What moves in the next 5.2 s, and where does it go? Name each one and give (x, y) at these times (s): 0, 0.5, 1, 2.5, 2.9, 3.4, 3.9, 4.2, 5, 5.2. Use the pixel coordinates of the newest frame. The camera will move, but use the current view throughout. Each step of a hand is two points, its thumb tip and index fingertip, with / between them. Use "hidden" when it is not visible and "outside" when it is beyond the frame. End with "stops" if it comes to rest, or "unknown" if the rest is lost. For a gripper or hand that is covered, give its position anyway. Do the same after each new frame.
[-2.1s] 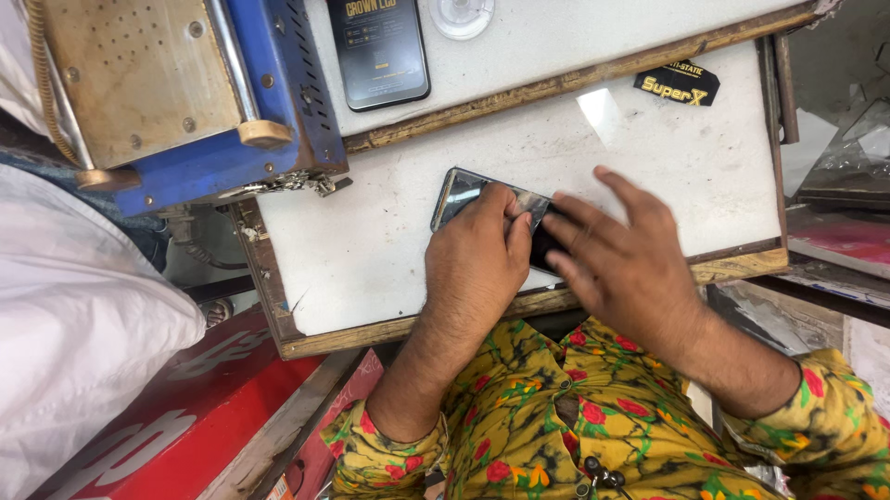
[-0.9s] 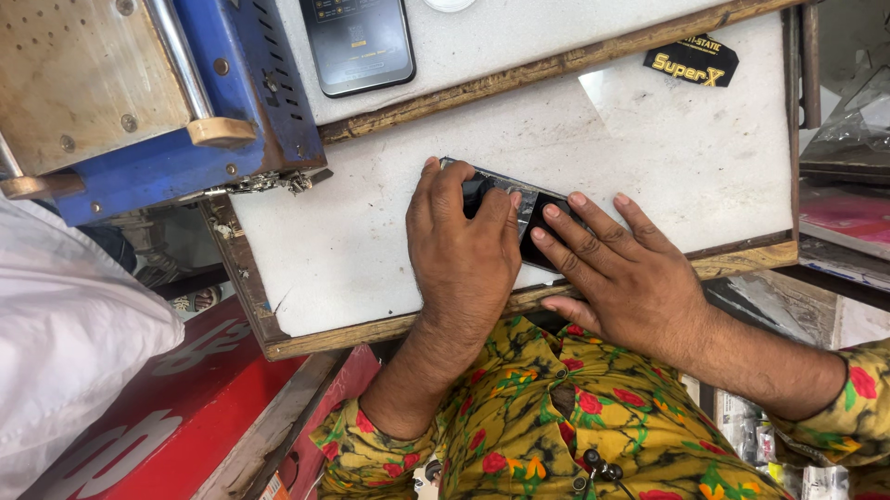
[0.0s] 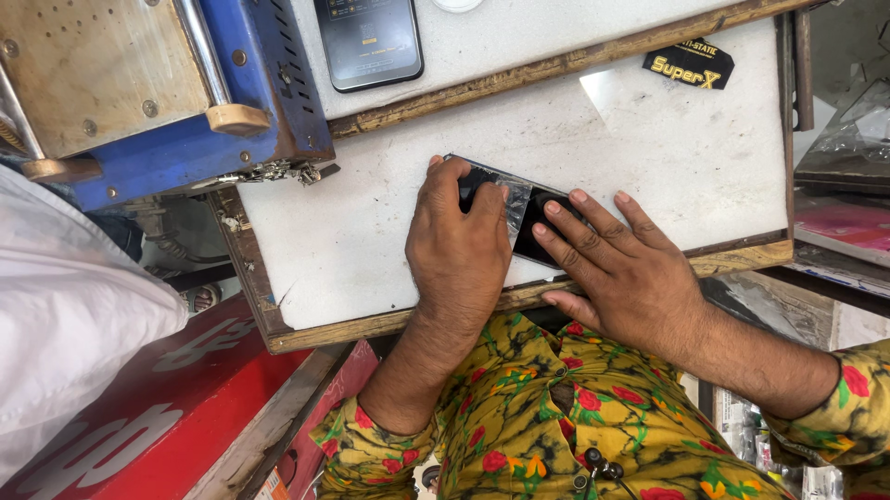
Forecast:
clear plastic screen film: (513, 206) (512, 206) (508, 202) (513, 190) (505, 189) (500, 208) (504, 202) (504, 201) (495, 199) (493, 199)
left hand: (500, 193)/(490, 188) (495, 193)/(487, 186) (495, 185)/(483, 181) (507, 193)/(498, 175) (499, 190)/(490, 183) (510, 238)/(477, 243) (500, 223)/(475, 201) (497, 215)/(474, 194) (483, 201)/(464, 184) (483, 211)/(458, 182)
right hand: (548, 302)/(540, 229) (549, 301)/(543, 230) (554, 293)/(547, 225) (530, 291)/(525, 220) (527, 292)/(522, 223) (528, 294)/(522, 225) stops

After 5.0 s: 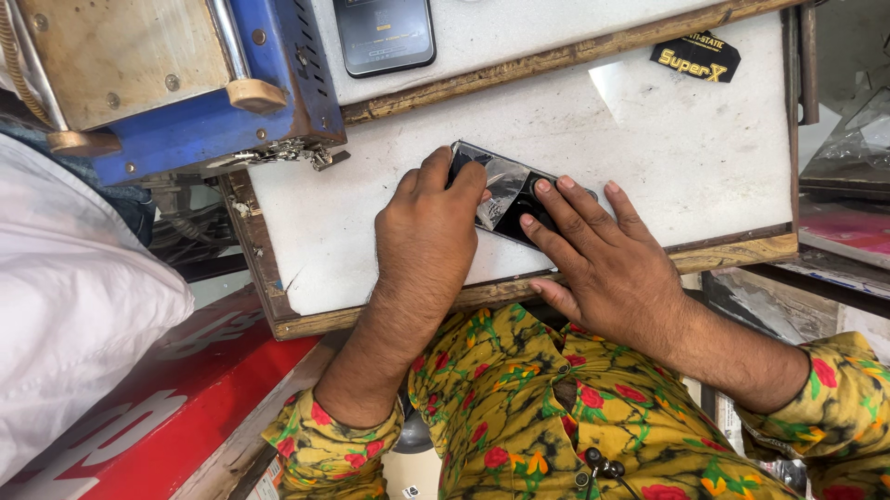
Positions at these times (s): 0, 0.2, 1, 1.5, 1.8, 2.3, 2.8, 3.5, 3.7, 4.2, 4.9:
black smartphone with blue frame: (517, 200) (517, 200) (527, 204) (537, 196) (515, 172) (513, 164) (527, 188) (511, 186) stops
clear plastic screen film: (501, 190) (499, 190) (500, 201) (501, 198) (475, 198) (485, 197) (523, 229) (526, 212) (527, 207) (512, 201) (516, 205)
left hand: (488, 191)/(470, 174) (488, 201)/(464, 172) (500, 219)/(468, 214) (504, 219)/(473, 213) (492, 211)/(454, 200) (491, 212)/(478, 168) (519, 232)/(511, 175) (528, 221)/(536, 183) (512, 229)/(525, 203) (495, 250)/(523, 215) (475, 264)/(513, 226)
right hand: (534, 286)/(529, 221) (538, 283)/(532, 219) (583, 263)/(607, 160) (603, 235)/(612, 146) (586, 184)/(619, 80) (569, 176)/(585, 113) (563, 149)/(570, 88) (542, 266)/(526, 148) (540, 265)/(522, 154) (540, 267)/(517, 163) (539, 267)/(516, 162)

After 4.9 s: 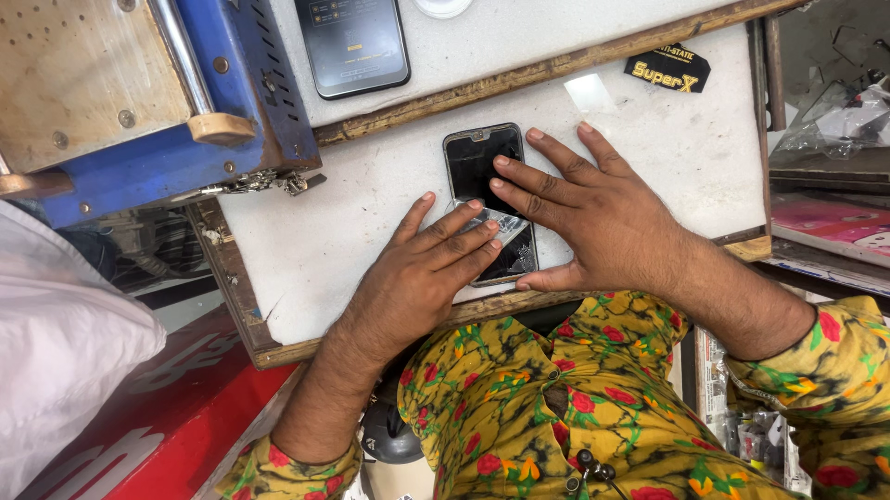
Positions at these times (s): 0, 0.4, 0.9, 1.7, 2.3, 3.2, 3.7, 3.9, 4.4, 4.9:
black smartphone with blue frame: (491, 203) (491, 203) (491, 203) (491, 203) (491, 203) (486, 220) (528, 203) (530, 202) (486, 205) (488, 207)
clear plastic screen film: (498, 225) (499, 229) (498, 226) (497, 230) (488, 236) (489, 239) (530, 222) (509, 216) (459, 223) (457, 208)
left hand: (460, 284)/(496, 247) (457, 283)/(492, 248) (464, 267)/(490, 239) (480, 266)/(489, 236) (497, 283)/(497, 244) (511, 300)/(504, 246) (522, 277)/(528, 239) (516, 268)/(526, 236) (482, 253)/(485, 227) (470, 263)/(482, 217)
right hand: (524, 286)/(497, 184) (524, 286)/(496, 185) (505, 204)/(476, 181) (418, 197)/(385, 184) (422, 188)/(377, 184) (438, 190)/(404, 197) (532, 163)/(512, 143) (525, 168)/(514, 146) (514, 207)/(467, 168) (515, 238)/(465, 180)

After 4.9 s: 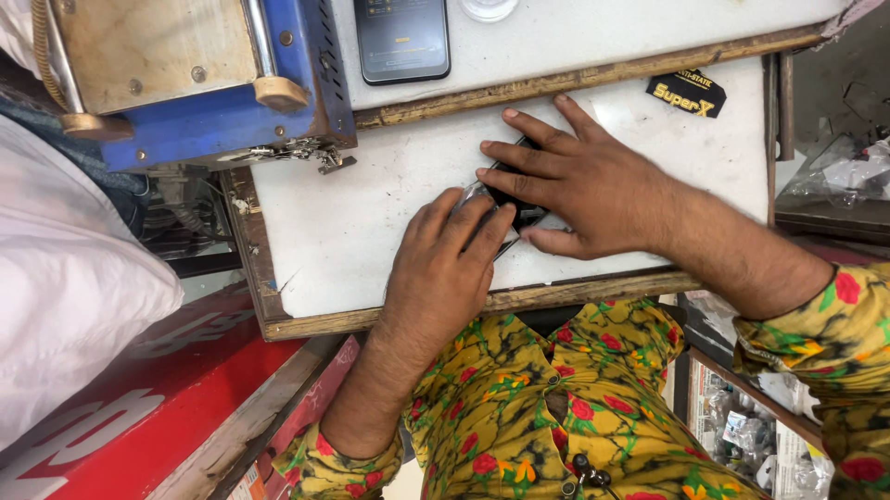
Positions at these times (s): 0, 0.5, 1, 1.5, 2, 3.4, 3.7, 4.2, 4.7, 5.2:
clear plastic screen film: (481, 199) (472, 210) (478, 216) (482, 225) (488, 224) (491, 238) (494, 246) (486, 250) (484, 251) (491, 252)
left hand: (487, 253)/(505, 208) (483, 248)/(486, 215) (474, 256)/(483, 221) (466, 257)/(481, 225) (482, 216)/(472, 181) (465, 232)/(466, 214) (465, 243)/(466, 224) (457, 250)/(457, 231) (457, 253)/(459, 228) (470, 253)/(459, 229)
right hand: (532, 233)/(490, 173) (477, 190)/(453, 153) (479, 188)/(451, 149) (477, 188)/(451, 149) (504, 202)/(478, 158) (524, 261)/(479, 175) (524, 259)/(477, 176) (522, 262)/(477, 178) (515, 264)/(478, 176) (558, 262)/(555, 208)

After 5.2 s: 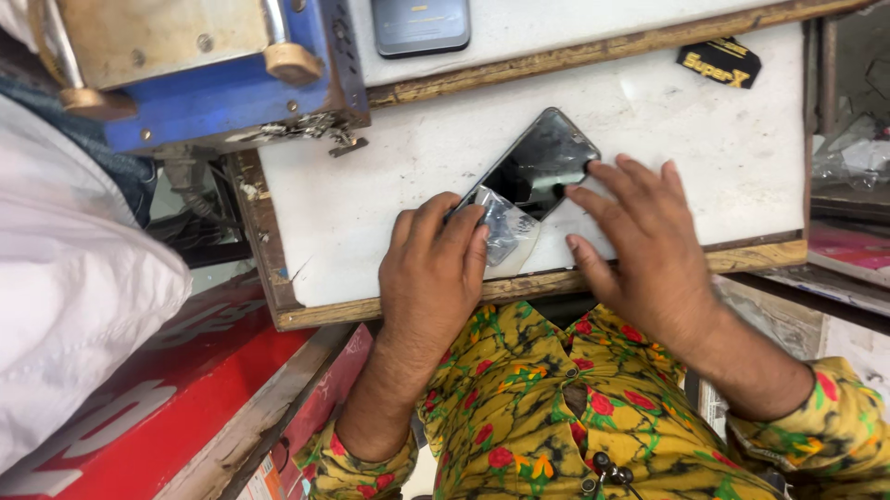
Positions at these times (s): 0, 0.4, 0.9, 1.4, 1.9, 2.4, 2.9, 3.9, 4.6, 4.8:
black smartphone with blue frame: (527, 186) (526, 183) (505, 184) (518, 183) (519, 217) (516, 244) (517, 242) (513, 217) (522, 213) (520, 209)
clear plastic screen film: (506, 232) (520, 241) (538, 218) (551, 201) (560, 228) (534, 262) (533, 258) (543, 217) (550, 216) (553, 211)
left hand: (485, 233)/(474, 207) (500, 248)/(487, 221) (541, 277)/(540, 244) (487, 197)/(548, 138) (506, 242)/(493, 182) (493, 259)/(476, 234) (494, 251)/(496, 219) (460, 232)/(438, 177) (520, 258)/(517, 179) (519, 259)/(517, 183)
right hand: (574, 245)/(574, 187) (587, 240)/(565, 178) (591, 191)/(539, 141) (558, 206)/(564, 154) (564, 240)/(564, 197) (555, 289)/(552, 259) (553, 283)/(550, 255) (561, 214)/(557, 192) (550, 218)/(555, 176) (560, 214)/(568, 173)

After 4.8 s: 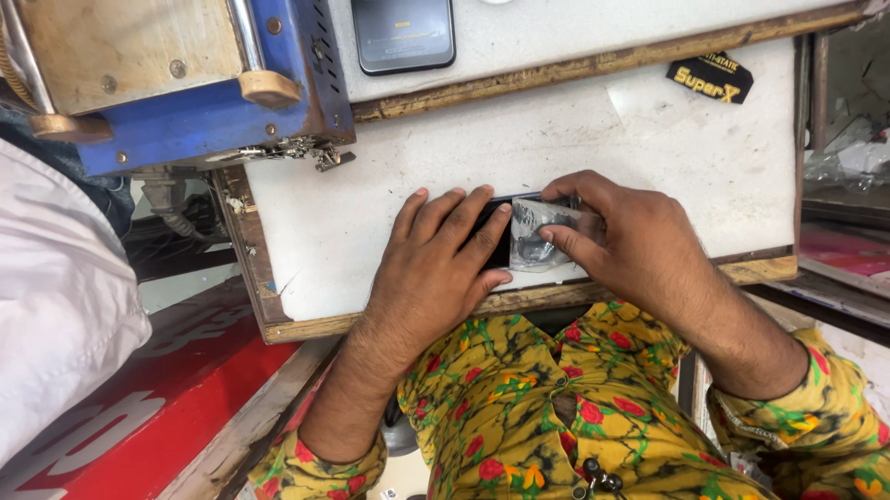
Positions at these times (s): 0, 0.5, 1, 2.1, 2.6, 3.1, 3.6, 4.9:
black smartphone with blue frame: (508, 233) (508, 230) (512, 229) (510, 230) (506, 233) (506, 250) (554, 244) (544, 271)
clear plastic screen film: (541, 235) (539, 235) (543, 234) (545, 233) (544, 232) (539, 250) (556, 225) (551, 265)
left hand: (508, 283)/(504, 208) (514, 281)/(498, 194) (511, 279)/(497, 192) (508, 280)/(504, 216) (508, 280)/(502, 215) (504, 265)/(496, 226) (525, 250)/(526, 232) (527, 256)/(506, 261)
right hand: (548, 238)/(556, 197) (546, 238)/(556, 202) (553, 235)/(565, 200) (567, 239)/(559, 201) (577, 230)/(572, 185) (587, 251)/(613, 188) (539, 265)/(529, 182) (546, 290)/(527, 182)

